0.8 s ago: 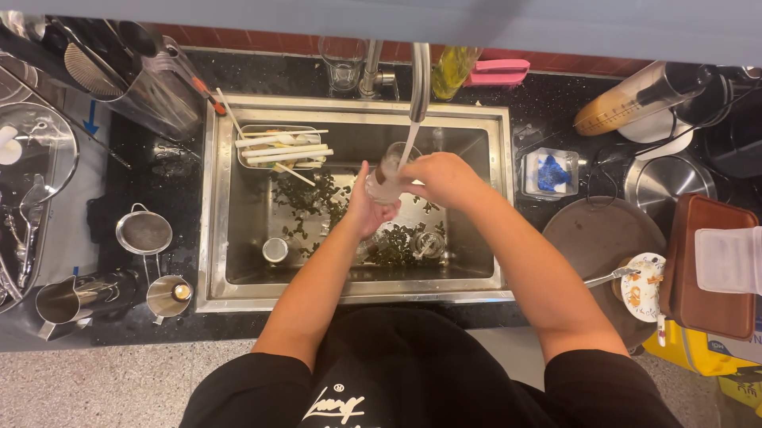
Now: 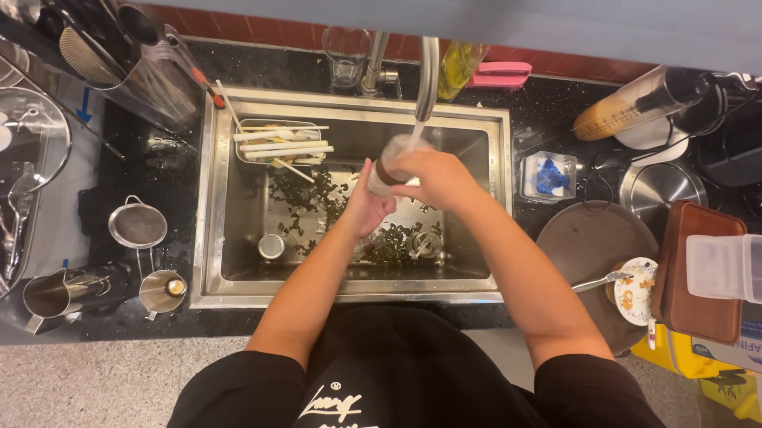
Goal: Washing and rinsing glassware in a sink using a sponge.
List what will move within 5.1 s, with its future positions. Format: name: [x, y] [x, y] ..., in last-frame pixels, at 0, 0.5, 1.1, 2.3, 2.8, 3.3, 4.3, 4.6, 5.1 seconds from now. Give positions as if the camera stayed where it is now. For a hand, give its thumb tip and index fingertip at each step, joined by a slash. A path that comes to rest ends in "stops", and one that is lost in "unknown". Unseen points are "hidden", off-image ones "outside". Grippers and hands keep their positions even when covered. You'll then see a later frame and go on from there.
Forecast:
clear drinking glass: [396, 166] [397, 177] [386, 173] [396, 163] [405, 149] [403, 148] [409, 155] [404, 156] [418, 150]
left hand: [366, 164]/[396, 171] [370, 171]/[397, 180] [376, 171]/[372, 157] [372, 152]/[395, 155] [388, 141]/[411, 144] [391, 143]/[414, 141] [379, 153]/[409, 162] [378, 150]/[403, 155] [438, 168]/[429, 129]
right hand: [395, 190]/[396, 170] [394, 197]/[397, 185] [393, 172]/[395, 168] [398, 177]/[404, 163] [402, 170]/[399, 155] [403, 172]/[401, 164] [402, 179]/[407, 168] [407, 179]/[405, 166] [435, 150]/[426, 155]

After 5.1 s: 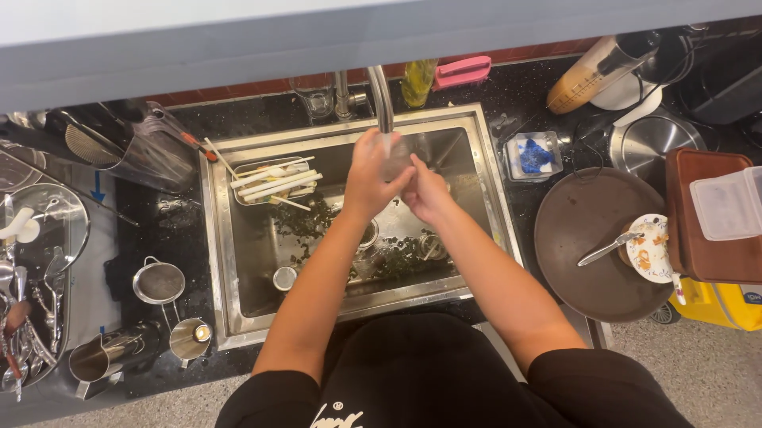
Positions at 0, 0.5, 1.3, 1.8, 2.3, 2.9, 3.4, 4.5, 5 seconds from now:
clear drinking glass: [392, 158] [379, 169] [374, 180] [384, 171] [385, 182] [371, 179] [380, 192] [377, 198] [361, 198]
metal faucet handle: [360, 97] [360, 97] [360, 97] [360, 97] [360, 97] [360, 97] [360, 97] [359, 104] [343, 91]
left hand: [410, 171]/[392, 137] [349, 135]/[353, 144] [355, 170]/[382, 172] [354, 179]/[377, 190] [354, 185]/[371, 193] [356, 180]/[352, 177] [353, 179]/[372, 182] [371, 189]/[356, 177] [370, 205]/[373, 172]
right hand: [412, 155]/[404, 162] [400, 172]/[399, 156] [381, 205]/[391, 144] [380, 189]/[385, 146] [380, 199]/[378, 159] [373, 184]/[380, 157] [390, 214]/[381, 199] [378, 111]/[371, 111] [419, 185]/[411, 187]

